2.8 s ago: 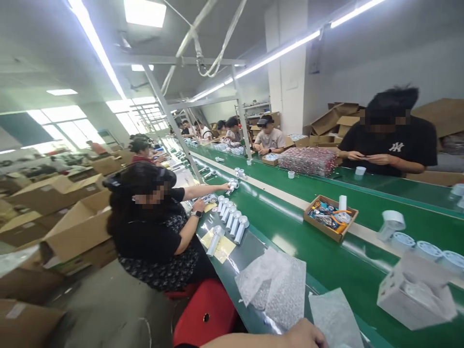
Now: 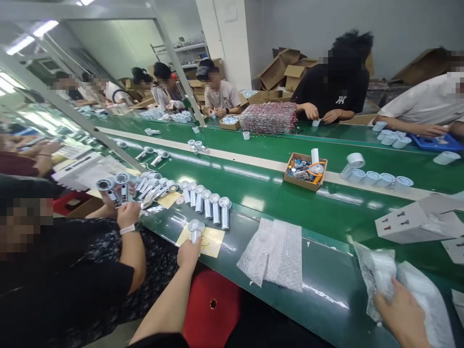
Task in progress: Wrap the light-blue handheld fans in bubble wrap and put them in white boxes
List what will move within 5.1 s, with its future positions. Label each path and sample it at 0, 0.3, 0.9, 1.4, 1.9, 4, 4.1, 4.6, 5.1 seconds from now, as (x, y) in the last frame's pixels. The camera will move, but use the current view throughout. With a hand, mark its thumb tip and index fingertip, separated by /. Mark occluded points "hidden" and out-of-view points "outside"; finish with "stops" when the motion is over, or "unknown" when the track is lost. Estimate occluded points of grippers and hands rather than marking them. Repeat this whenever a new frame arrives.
light-blue handheld fan: (195, 233) (284, 274) (331, 304) (349, 320) outside (346, 251) (347, 256) (356, 261) (356, 261)
light-blue handheld fan: (225, 212) (225, 212) (225, 212) (225, 212) (225, 212) (249, 221) (268, 234) (326, 292) (314, 317)
bubble wrap pouch: (378, 276) (386, 280) stops
bubble wrap pouch: (256, 251) (256, 251) (252, 243) (301, 275) (325, 270) (345, 249) (344, 253) (354, 260) (354, 260)
left hand: (199, 236)/(196, 245) (267, 263)/(271, 275) (273, 235)/(273, 236) (307, 270)/(300, 267) (346, 301)/(341, 306) (252, 223)/(247, 235) (269, 237)/(263, 248) (282, 297)/(286, 288) (296, 278)/(291, 281)
right hand: (378, 284)/(387, 274) (295, 254)/(288, 257) (327, 289)/(325, 281) (345, 325)/(326, 289) (373, 346)/(363, 318) (347, 280)/(336, 280) (345, 281)/(336, 284) (324, 276)/(323, 280) (314, 305)/(308, 292)

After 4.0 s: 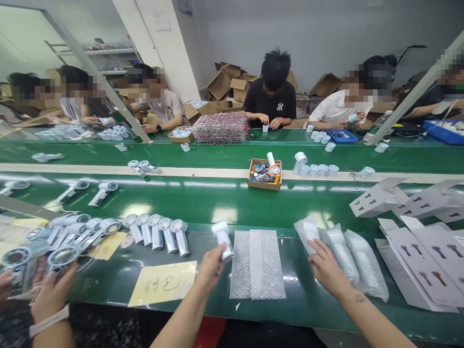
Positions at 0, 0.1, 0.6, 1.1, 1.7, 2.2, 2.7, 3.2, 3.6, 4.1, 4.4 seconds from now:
light-blue handheld fan: (223, 241) (245, 248) (306, 283) (301, 315) (318, 298) (328, 308) (344, 315) (338, 270) (332, 276) (316, 177) (328, 170)
bubble wrap pouch: (310, 236) (311, 239) (317, 243) stops
bubble wrap pouch: (267, 264) (267, 264) (268, 261) (269, 258) (296, 248) (300, 276) (314, 288) (348, 274) (349, 283) (334, 177) (340, 168)
white product box: hidden hidden hidden hidden hidden hidden hidden hidden outside (400, 186) (338, 193)
left hand: (226, 242)/(223, 258) (246, 252)/(242, 266) (271, 308)/(272, 296) (279, 282)/(276, 288) (319, 306)/(324, 310) (309, 299)/(309, 307) (329, 295)/(317, 299) (369, 300)/(339, 261) (343, 267)/(332, 262) (324, 163)/(317, 168) (329, 159)/(323, 163)
right hand: (318, 264)/(311, 268) (317, 265)/(311, 271) (301, 271)/(301, 273) (299, 305)/(292, 293) (318, 284)/(321, 281) (330, 300)/(338, 310) (343, 310)/(338, 302) (359, 268)/(346, 264) (424, 235)/(416, 218) (395, 186)/(417, 165) (332, 196)/(341, 179)

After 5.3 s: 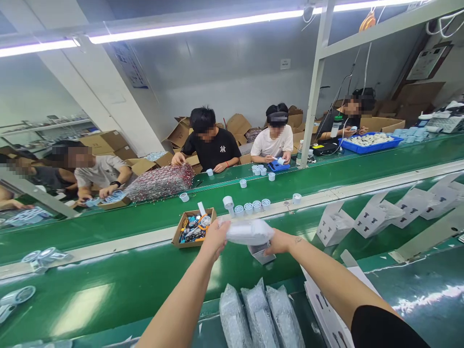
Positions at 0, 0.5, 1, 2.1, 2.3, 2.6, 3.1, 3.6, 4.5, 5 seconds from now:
light-blue handheld fan: (260, 315) (260, 315) (260, 315) (260, 315) (260, 315) (260, 315) (260, 315) (242, 343) (235, 280) (292, 319)
light-blue handheld fan: (235, 319) (235, 319) (235, 319) (235, 303) (271, 302) (262, 292) (301, 309) hidden hidden hidden
light-blue handheld fan: (245, 232) (267, 240) hidden hidden hidden hidden hidden hidden hidden hidden
bubble wrap pouch: (260, 315) (260, 315) (260, 315) (260, 315) (260, 315) (260, 315) (260, 315) (241, 343) (229, 277) (291, 319)
bubble wrap pouch: (235, 319) (235, 319) (235, 319) (236, 304) (269, 308) (263, 295) (304, 314) hidden hidden hidden
bubble wrap pouch: (245, 232) (267, 240) hidden hidden hidden hidden hidden hidden hidden hidden
white product box: (261, 251) (269, 250) (293, 223) (335, 258) stops
white product box: hidden hidden (331, 322) (292, 294) (316, 298) (293, 312) (305, 326) (282, 253) (281, 246) (281, 246)
white product box: hidden hidden hidden hidden hidden hidden hidden (336, 331) (303, 305) (274, 308)
left hand: (228, 223)/(228, 228) (264, 234)/(262, 230) (272, 276)/(268, 275) (236, 332)/(229, 302) (252, 324)/(251, 300) (268, 303)/(263, 296) (299, 338)/(299, 299) (267, 330)/(275, 318) (222, 262)/(216, 255) (276, 318)/(281, 303)
right hand: (266, 258)/(255, 236) (268, 258)/(266, 236) (298, 235)/(294, 216) (308, 316)/(309, 316) (300, 313)/(293, 295) (301, 331)/(292, 313) (302, 332)/(296, 306) (288, 261)/(285, 240) (308, 321)/(301, 277) (269, 337)/(267, 304)

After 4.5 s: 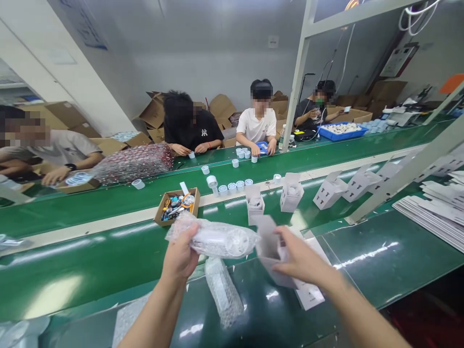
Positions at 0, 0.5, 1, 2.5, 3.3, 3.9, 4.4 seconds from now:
light-blue handheld fan: (218, 240) (264, 267) hidden hidden hidden hidden hidden
bubble-wrapped light-blue fan: (223, 291) (223, 291) (223, 291) (222, 273) (226, 278) hidden hidden
bubble wrap pouch: (212, 238) (264, 267) hidden hidden hidden hidden hidden
white product box: (274, 253) (251, 261) (251, 266) (224, 215) (224, 215) (249, 205) (258, 201)
white product box: (307, 288) (307, 288) (307, 288) (245, 268) (233, 268) (199, 234) (217, 220)
left hand: (205, 224)/(200, 221) (252, 265)/(257, 255) (253, 296)/(259, 271) (208, 259)/(202, 258) (233, 285)/(229, 271) (180, 247)/(180, 239) outside
right hand: (277, 264)/(275, 235) (246, 282)/(245, 258) (264, 275)/(259, 253) (247, 287)/(247, 265) (254, 247)/(252, 229) unknown

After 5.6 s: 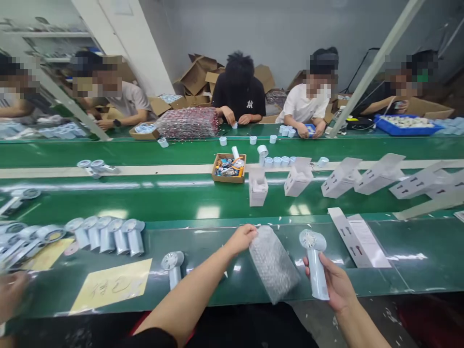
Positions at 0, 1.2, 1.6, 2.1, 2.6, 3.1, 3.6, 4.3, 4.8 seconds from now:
light-blue handheld fan: (315, 263) (314, 270) (304, 267) (309, 261) (327, 269) (322, 257) (336, 223) (334, 239) (327, 255)
bubble wrap pouch: (273, 263) (286, 229) (294, 223) (308, 248) (316, 247) (316, 257) (325, 227) (329, 244) (321, 252)
left hand: (255, 232)/(256, 235) (294, 244)/(296, 250) (296, 249)/(305, 254) unknown
right hand: (314, 256)/(309, 255) (310, 254)/(302, 245) (310, 257)/(302, 246) (312, 259)/(312, 262) (329, 277)/(330, 264) (335, 258)/(329, 255) (353, 214)/(340, 213) (346, 230)/(337, 233) (341, 259)/(330, 256)

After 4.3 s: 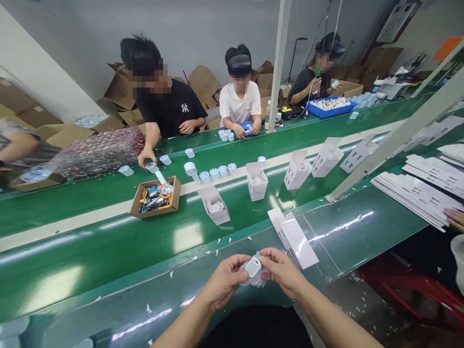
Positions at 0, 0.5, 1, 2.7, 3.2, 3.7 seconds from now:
light-blue handheld fan: (253, 270) (257, 283) (252, 289) hidden (181, 266) (226, 282)
bubble wrap pouch: (253, 274) (256, 278) (252, 297) hidden (181, 266) (226, 282)
white product box: (294, 240) (294, 240) (294, 240) hidden hidden (227, 257)
left hand: (250, 277)/(251, 262) (247, 278)/(251, 284) (240, 282)/(245, 279) unknown
right hand: (259, 258)/(260, 258) (271, 282)/(262, 281) (258, 275)/(259, 281) unknown

